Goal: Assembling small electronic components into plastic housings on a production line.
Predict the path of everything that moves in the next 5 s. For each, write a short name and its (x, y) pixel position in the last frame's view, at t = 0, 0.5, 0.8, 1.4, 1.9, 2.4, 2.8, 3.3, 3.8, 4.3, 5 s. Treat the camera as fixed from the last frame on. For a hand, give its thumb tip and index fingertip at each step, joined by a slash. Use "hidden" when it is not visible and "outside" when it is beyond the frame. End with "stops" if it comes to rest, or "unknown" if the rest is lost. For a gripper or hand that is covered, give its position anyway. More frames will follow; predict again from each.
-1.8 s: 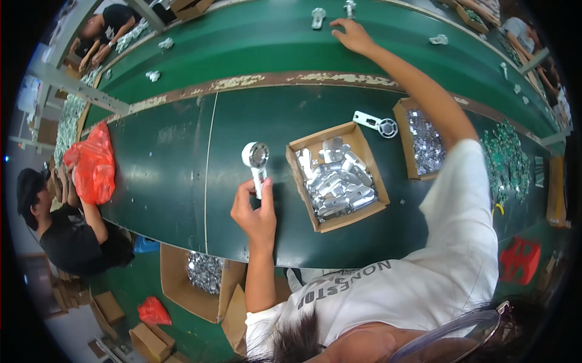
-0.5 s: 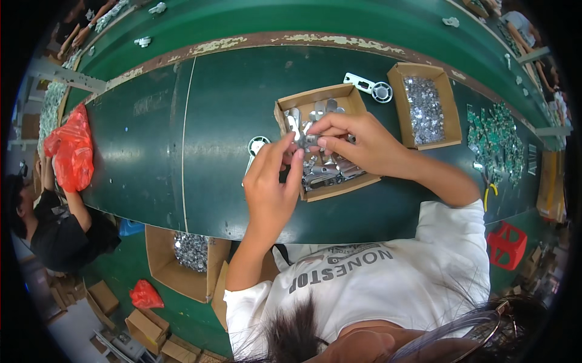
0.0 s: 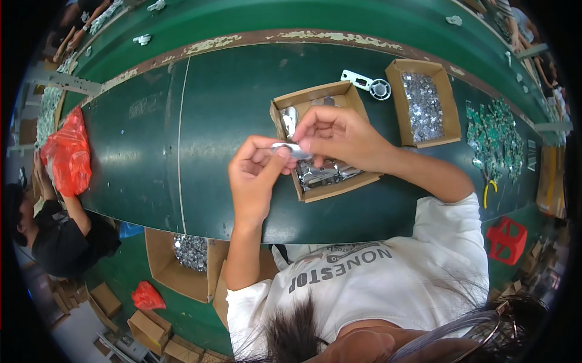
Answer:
white mini fan housing: (252, 160) (252, 160) (252, 160) (252, 160) (252, 160) (252, 160) (258, 164) (265, 204) (268, 203) (270, 202) (269, 207)
silver oblong cover plate: (291, 150) (283, 171) (293, 178) (300, 177) (308, 181) (275, 212) (248, 214) hidden hidden hidden hidden
left hand: (282, 150)/(278, 144) (284, 178)/(274, 161) (291, 181)/(282, 164) (293, 179)/(283, 156) (300, 183)/(287, 163) (269, 212)/(264, 200) (242, 213)/(238, 201) (263, 205)/(264, 193) (264, 206)/(269, 195) (267, 207)/(270, 196) (278, 209)/(276, 200)
right hand: (304, 145)/(300, 141) (324, 160)/(318, 154) (316, 174)/(315, 169) (311, 181)/(304, 172) (312, 185)/(305, 172) (290, 186)/(271, 153) (267, 145)/(255, 138) (277, 193)/(247, 189) (281, 192)/(250, 186) (283, 191)/(250, 186) (257, 205)/(255, 187)

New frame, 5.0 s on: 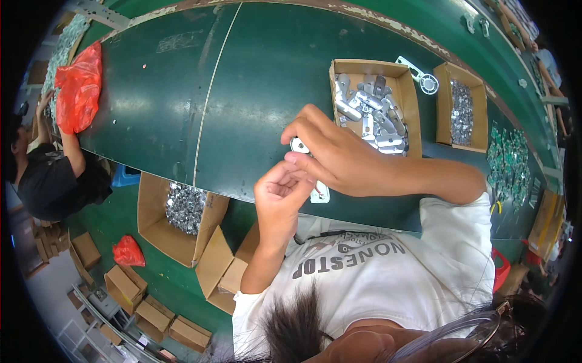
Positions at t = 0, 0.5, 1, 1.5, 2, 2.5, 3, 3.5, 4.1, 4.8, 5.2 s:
white mini fan housing: (309, 168) (315, 169) (353, 154) (324, 173) (328, 164) (345, 177) (360, 188) (372, 198) (375, 198) (382, 206) (361, 202)
silver oblong cover plate: hidden hidden (313, 173) (310, 172) (308, 171) (305, 170) (325, 188) (344, 206) (345, 205) (346, 202) hidden
left hand: (312, 174)/(310, 164) (300, 170)/(308, 156) (312, 172)/(306, 154) (309, 174)/(315, 163) (312, 172)/(317, 161) (297, 166)/(296, 160) (316, 185)/(317, 178) (336, 205)/(336, 196) (338, 206)/(337, 195) (338, 203)/(339, 192) (348, 206)/(350, 199)
right hand: (295, 163)/(295, 144) (301, 155)/(294, 140) (334, 135)/(326, 125) (309, 166)/(300, 150) (315, 147)/(307, 134) (358, 222)/(350, 213) (346, 215)/(344, 206) (348, 214)/(351, 206) (352, 211)/(351, 207) (374, 201)/(370, 185) (355, 201)/(349, 190)

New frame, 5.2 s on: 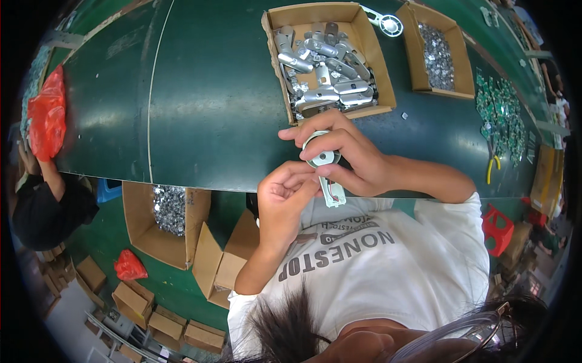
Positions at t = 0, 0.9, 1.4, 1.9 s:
left hand: (315, 177)/(316, 169) (321, 184)/(318, 168) (331, 188)/(324, 178) (323, 181)/(320, 172)
right hand: (317, 168)/(305, 155) (317, 161)/(307, 145) (314, 166)/(316, 149) (308, 159)/(304, 145)

